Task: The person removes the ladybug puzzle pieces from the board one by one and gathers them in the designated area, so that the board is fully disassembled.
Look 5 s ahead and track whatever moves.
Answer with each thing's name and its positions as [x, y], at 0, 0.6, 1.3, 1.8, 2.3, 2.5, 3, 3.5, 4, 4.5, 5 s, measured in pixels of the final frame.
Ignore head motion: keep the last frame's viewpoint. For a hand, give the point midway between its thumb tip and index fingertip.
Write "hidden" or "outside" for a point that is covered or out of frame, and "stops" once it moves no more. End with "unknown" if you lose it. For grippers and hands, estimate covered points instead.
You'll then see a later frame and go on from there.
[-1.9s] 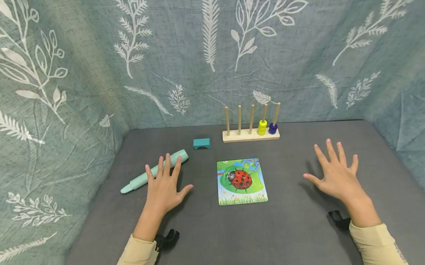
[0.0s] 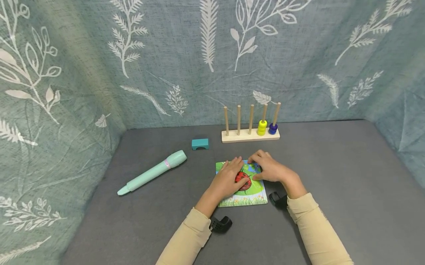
blue and green corner puzzle piece: [251, 169] [250, 169] [251, 168] [252, 167] [260, 162] [271, 159] [302, 157] [327, 158] [333, 160] stops
right hand: [241, 170] [241, 169] [242, 166] [243, 165] [252, 159] [263, 156] [292, 154] [315, 155] [322, 158] [322, 157] [315, 151]

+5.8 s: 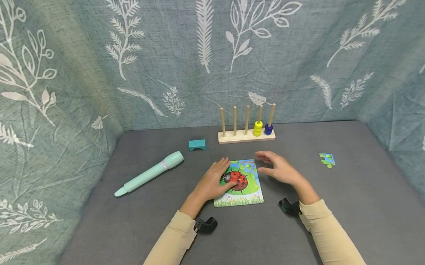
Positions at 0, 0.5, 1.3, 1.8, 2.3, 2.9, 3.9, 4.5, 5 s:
blue, green and red edge puzzle piece: [236, 167] [236, 167] [234, 167] [234, 167] [235, 167] [238, 165] [277, 159] [300, 157] [301, 158]
right hand: [247, 160] [230, 167] [228, 168] [227, 167] [228, 167] [232, 165] [270, 158] [293, 156] [294, 157]

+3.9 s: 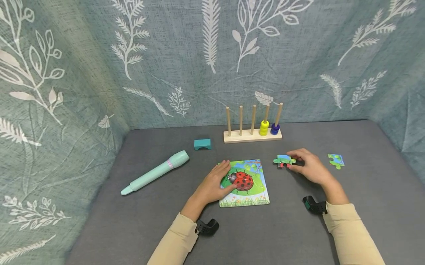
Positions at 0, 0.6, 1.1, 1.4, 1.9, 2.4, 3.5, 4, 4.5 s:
blue, green and red edge puzzle piece: [284, 160] [308, 159] stops
right hand: [277, 159] [300, 158] [301, 158] [302, 158] [297, 155] [278, 159] [224, 168] [221, 172] [221, 171]

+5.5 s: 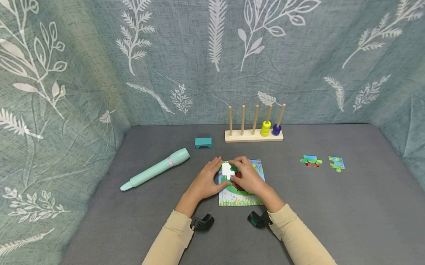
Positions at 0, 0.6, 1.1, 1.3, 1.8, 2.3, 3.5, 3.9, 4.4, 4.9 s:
green corner puzzle piece with ladybug eye: [228, 169] [228, 168] [229, 167] [232, 166] [259, 160] [284, 159] [288, 160] stops
right hand: [221, 168] [221, 167] [224, 164] [227, 164] [252, 159] [275, 157] [282, 158] [280, 156] [265, 161] [249, 173]

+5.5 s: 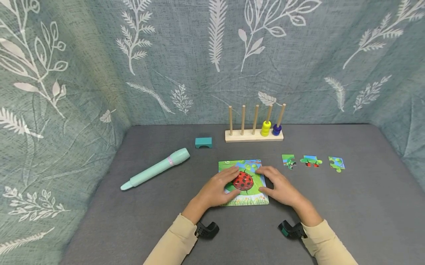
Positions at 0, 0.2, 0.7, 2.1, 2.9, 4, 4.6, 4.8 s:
red and lime green edge puzzle piece: [256, 182] [256, 182] [255, 181] [256, 179] [277, 172] [337, 177] [341, 181] [341, 181]
right hand: [247, 178] [247, 179] [247, 179] [249, 175] [270, 170] [328, 175] [330, 178] [330, 178]

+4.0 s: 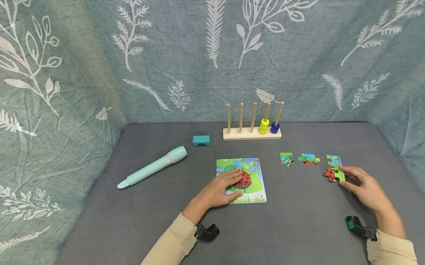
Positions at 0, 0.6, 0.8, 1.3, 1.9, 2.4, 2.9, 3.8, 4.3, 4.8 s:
right hand: [326, 172] [328, 176] [328, 176] [329, 175] [330, 172] [303, 171] [262, 172] [232, 178] stops

